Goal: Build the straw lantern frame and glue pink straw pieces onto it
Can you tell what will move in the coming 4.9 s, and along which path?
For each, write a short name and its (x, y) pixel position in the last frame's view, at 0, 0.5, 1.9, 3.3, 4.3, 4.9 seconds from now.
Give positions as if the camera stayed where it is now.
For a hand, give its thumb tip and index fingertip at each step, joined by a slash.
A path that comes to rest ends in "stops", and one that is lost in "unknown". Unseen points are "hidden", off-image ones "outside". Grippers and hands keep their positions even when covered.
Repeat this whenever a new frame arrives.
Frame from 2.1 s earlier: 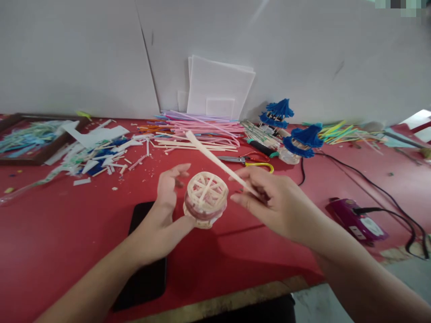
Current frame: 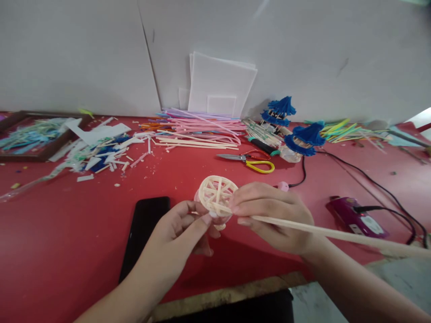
cream and pink lantern frame: (215, 202) (218, 198) (219, 209) (217, 215) (211, 180) (199, 173)
long cream straw: (303, 227) (295, 241) (315, 136) (294, 139) (298, 241) (283, 227)
left hand: (217, 214)/(211, 220) (208, 193)/(201, 193) (226, 225)/(222, 182) (216, 190)/(213, 187) (212, 184)/(208, 173) (200, 188)/(195, 175)
right hand: (242, 218)/(232, 219) (237, 218)/(228, 216) (266, 168)/(262, 168) (233, 164)/(234, 167) (235, 194)/(231, 194) (228, 192)/(219, 191)

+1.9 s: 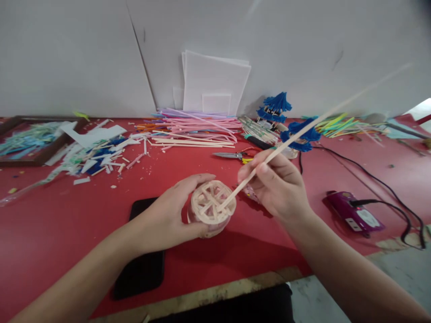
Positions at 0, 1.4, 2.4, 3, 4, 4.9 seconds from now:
cream and pink lantern frame: (211, 208) (208, 214) (203, 180) (193, 173) (197, 170) (200, 173)
long cream straw: (301, 133) (282, 136) (288, 237) (275, 223) (268, 180) (267, 246)
left hand: (219, 224)/(216, 181) (208, 189)/(206, 186) (205, 183)/(202, 173) (194, 187)/(189, 174) (190, 186)/(194, 180) (194, 194)/(199, 186)
right hand: (256, 166)/(253, 166) (223, 163)/(224, 166) (227, 192)/(221, 192) (221, 191)/(211, 190) (266, 176)/(251, 173) (211, 204)/(217, 208)

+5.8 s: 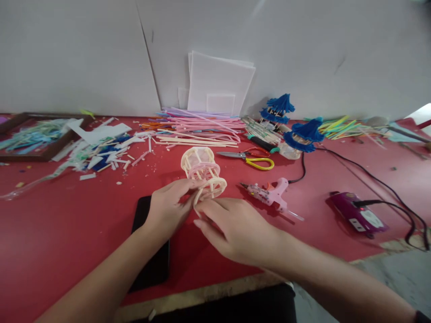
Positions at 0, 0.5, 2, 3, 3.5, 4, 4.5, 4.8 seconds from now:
long cream straw: (197, 211) (195, 241) (182, 235) (182, 241) (179, 242) (178, 241) (174, 240) (173, 240)
pink hot glue gun: (272, 195) (271, 197) (262, 155) (243, 198) (244, 199) (248, 198) (250, 195) (251, 194)
left hand: (200, 190)/(204, 186) (194, 186)/(195, 182) (189, 185)/(193, 190) (192, 188)/(195, 191) (195, 189)/(195, 189) (195, 188)/(193, 188) (193, 187)/(189, 188) (193, 188)/(189, 187)
right hand: (200, 221)/(199, 220) (288, 197)/(267, 186) (244, 187)/(242, 170) (242, 201)/(241, 199) (242, 201)/(242, 199) (244, 197)/(245, 198) (246, 196)/(249, 197) (249, 194)/(250, 196)

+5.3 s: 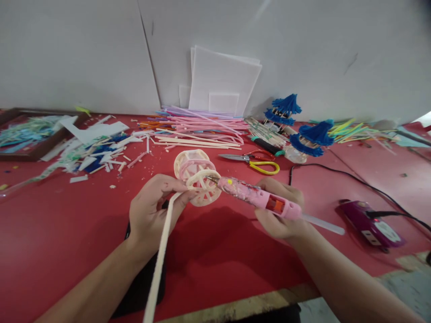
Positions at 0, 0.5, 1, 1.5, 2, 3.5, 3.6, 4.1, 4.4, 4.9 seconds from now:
long cream straw: (161, 256) (157, 255) (188, 252) (248, 209) (206, 200) (205, 194) (204, 192) (206, 189) stops
pink hot glue gun: (259, 197) (260, 195) (261, 192) (288, 203) stops
left hand: (192, 193)/(186, 192) (190, 191)/(186, 192) (187, 188)/(178, 183) (192, 191)/(184, 188) (197, 193)/(194, 190) (200, 195)/(191, 186) (201, 196)/(193, 186) (202, 197)/(190, 190) stops
right hand: (260, 203)/(261, 207) (261, 201)/(265, 206) (273, 197)/(260, 186) (275, 189)/(265, 191) (213, 202)/(207, 207) (214, 198)/(206, 203) (215, 197)/(209, 202) (215, 189)/(214, 193) (217, 190)/(212, 198) (212, 197)/(209, 205)

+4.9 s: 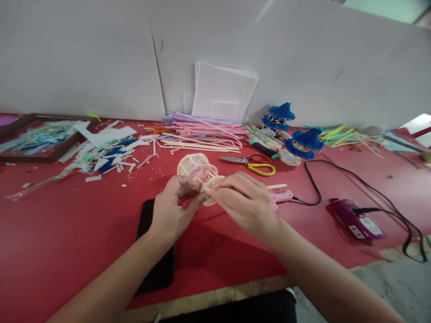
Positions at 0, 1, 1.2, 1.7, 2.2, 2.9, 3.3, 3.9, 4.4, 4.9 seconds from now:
cream and pink lantern frame: (199, 176) (198, 176) (198, 176) (198, 176) (199, 176) (200, 176) (206, 177) (209, 179) stops
left hand: (208, 194)/(195, 189) (198, 190)/(197, 186) (198, 189)/(196, 187) (198, 189)/(197, 188) (198, 190)/(196, 188) (201, 193)/(197, 186) (203, 195)/(205, 183) (177, 178)/(187, 178) (197, 186)/(205, 182) (183, 179)/(184, 195)
right hand: (216, 192)/(214, 200) (215, 191)/(202, 192) (215, 191)/(208, 194) (219, 186)/(212, 190) (217, 181)/(219, 183) (215, 180)/(211, 179) (222, 181)/(218, 178) (223, 183)/(220, 181) (220, 191)/(214, 188) (221, 191)/(215, 188)

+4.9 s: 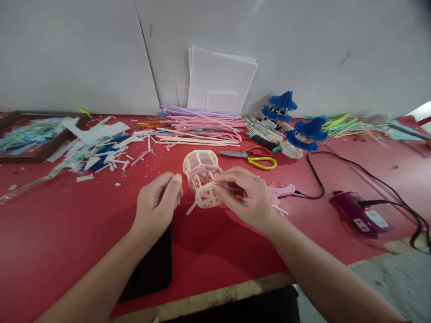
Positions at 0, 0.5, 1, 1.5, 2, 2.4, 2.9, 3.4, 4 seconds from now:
cream and pink lantern frame: (204, 177) (204, 177) (207, 177) (208, 177) (224, 167) (227, 165) stops
long cream straw: (209, 185) (210, 186) (211, 183) (212, 183) (235, 157) (238, 154) stops
left hand: (177, 176)/(179, 193) (184, 178)/(189, 175) (187, 182)/(186, 186) (169, 163)/(168, 160) (163, 168)/(173, 166) (189, 176)/(185, 164) (156, 158)/(166, 153) (212, 221)/(190, 169) (197, 172)/(190, 155)
right hand: (218, 187)/(213, 185) (217, 190)/(212, 187) (219, 188)/(214, 184) (221, 185)/(216, 183) (243, 159)/(241, 156) (247, 156)/(245, 154) stops

